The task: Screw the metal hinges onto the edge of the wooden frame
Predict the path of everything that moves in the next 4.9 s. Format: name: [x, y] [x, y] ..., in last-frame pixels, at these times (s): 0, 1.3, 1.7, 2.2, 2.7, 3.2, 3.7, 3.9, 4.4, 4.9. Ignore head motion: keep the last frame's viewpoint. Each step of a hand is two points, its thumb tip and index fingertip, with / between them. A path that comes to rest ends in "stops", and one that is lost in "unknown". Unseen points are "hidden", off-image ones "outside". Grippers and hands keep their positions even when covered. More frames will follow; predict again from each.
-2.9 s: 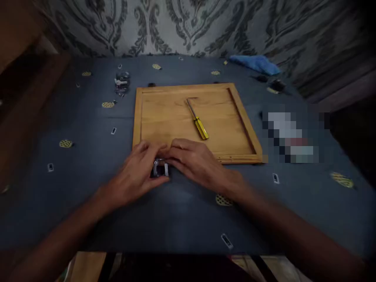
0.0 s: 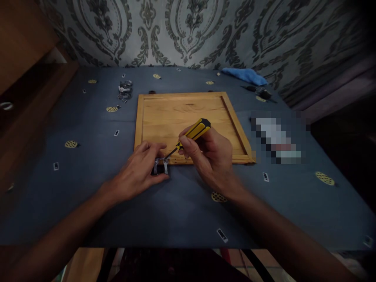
yellow and black screwdriver: [189, 137] [169, 129] [167, 135] [183, 131] [184, 132] [178, 134] [172, 136] [172, 135] [184, 131] [179, 136]
left hand: [164, 173]/[167, 148] [166, 173]/[165, 153] [165, 173]/[163, 158] [165, 174]/[167, 148] [165, 173]/[166, 147] [164, 173]/[165, 154] [165, 172]/[165, 154] [166, 173]/[166, 155] [165, 173]/[168, 149] [165, 173]/[167, 149]
right hand: [177, 137]/[185, 146] [153, 140]/[176, 140] [153, 145]/[170, 147] [165, 136]/[185, 140] [166, 136]/[185, 141] [160, 141]/[173, 141] [156, 144]/[168, 141] [159, 145]/[168, 142] [166, 135]/[182, 137] [163, 141]/[181, 143]

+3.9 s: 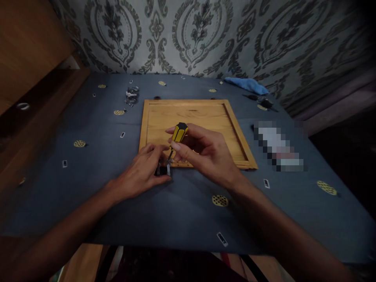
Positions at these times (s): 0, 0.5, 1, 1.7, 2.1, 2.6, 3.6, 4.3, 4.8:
yellow and black screwdriver: [177, 138] [189, 135] [184, 139] [168, 144] [174, 143] [187, 135] [164, 144] [177, 145] [176, 142]
right hand: [165, 146]/[173, 144] [172, 137]/[186, 140] [168, 143]/[184, 145] [152, 149]/[172, 152] [161, 149]/[172, 149] [170, 138]/[187, 141] [153, 154]/[162, 148] [163, 154]/[170, 149] [165, 153]/[168, 145]

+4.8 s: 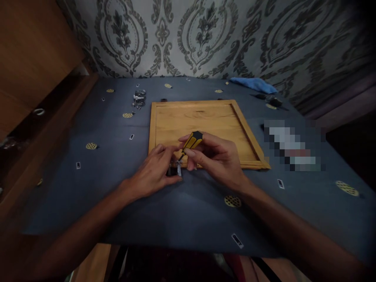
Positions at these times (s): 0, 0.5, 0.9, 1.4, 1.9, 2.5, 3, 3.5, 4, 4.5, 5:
yellow and black screwdriver: [190, 143] [188, 146] [190, 143] [198, 141] [195, 142] [175, 139] [180, 139] [199, 135] [195, 139] [175, 134] [181, 136]
left hand: [180, 177]/[182, 154] [179, 176]/[182, 153] [179, 176]/[181, 155] [179, 177]/[180, 152] [178, 176]/[178, 157] [179, 176]/[176, 159] [179, 176]/[178, 154] [180, 176]/[180, 152] [179, 178]/[180, 155] [180, 177]/[175, 159] [180, 176]/[177, 160]
right hand: [180, 154]/[181, 146] [177, 155]/[177, 148] [177, 150]/[183, 143] [187, 145]/[189, 139] [180, 150]/[186, 144] [162, 150]/[178, 144] [166, 150]/[183, 144] [183, 138]/[203, 140] [180, 144]/[196, 142] [163, 141]/[172, 137] [172, 143]/[182, 142]

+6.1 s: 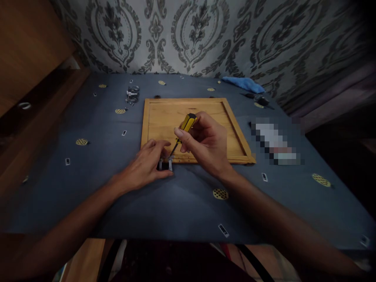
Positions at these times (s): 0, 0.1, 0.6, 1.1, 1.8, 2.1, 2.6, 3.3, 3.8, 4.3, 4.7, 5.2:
yellow and black screwdriver: [184, 129] [184, 129] [171, 126] [175, 126] [180, 125] [186, 129] [183, 131] [183, 135] [171, 127] [171, 124] [186, 127] [184, 131]
right hand: [169, 132]/[189, 135] [169, 133]/[188, 136] [159, 133]/[180, 134] [162, 135]/[176, 131] [166, 126]/[185, 129] [170, 131]/[189, 133] [168, 134]/[187, 135] [167, 141]/[184, 139] [158, 130]/[176, 130] [158, 126]/[169, 126] [171, 128]/[184, 127] [170, 134]/[184, 133]

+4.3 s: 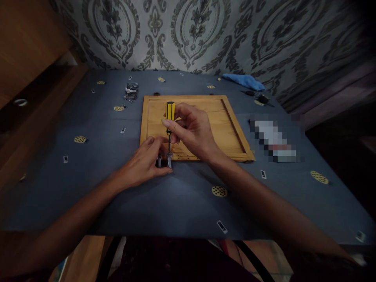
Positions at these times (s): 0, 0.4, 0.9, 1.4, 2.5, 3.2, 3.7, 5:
yellow and black screwdriver: [170, 121] [185, 123] [183, 127] [177, 127] [186, 127] [179, 130] [177, 128] [182, 131]
right hand: [157, 122]/[168, 122] [170, 124]/[184, 124] [170, 130]/[184, 129] [163, 135]/[177, 133] [171, 128]/[185, 132] [166, 139]/[174, 132] [165, 138]/[173, 132] [170, 139]/[177, 132]

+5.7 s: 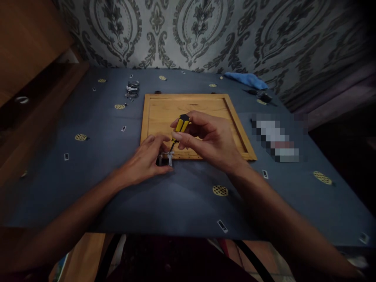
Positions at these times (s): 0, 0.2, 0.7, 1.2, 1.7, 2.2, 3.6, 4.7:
yellow and black screwdriver: [180, 129] [192, 125] [190, 130] [184, 133] [187, 133] [193, 132] [204, 128] [184, 132]
right hand: [167, 138]/[177, 136] [174, 123]/[194, 129] [173, 131]/[193, 136] [169, 140]/[182, 136] [169, 140]/[188, 139] [177, 133]/[195, 135] [188, 124]/[201, 133] [174, 142]/[182, 138]

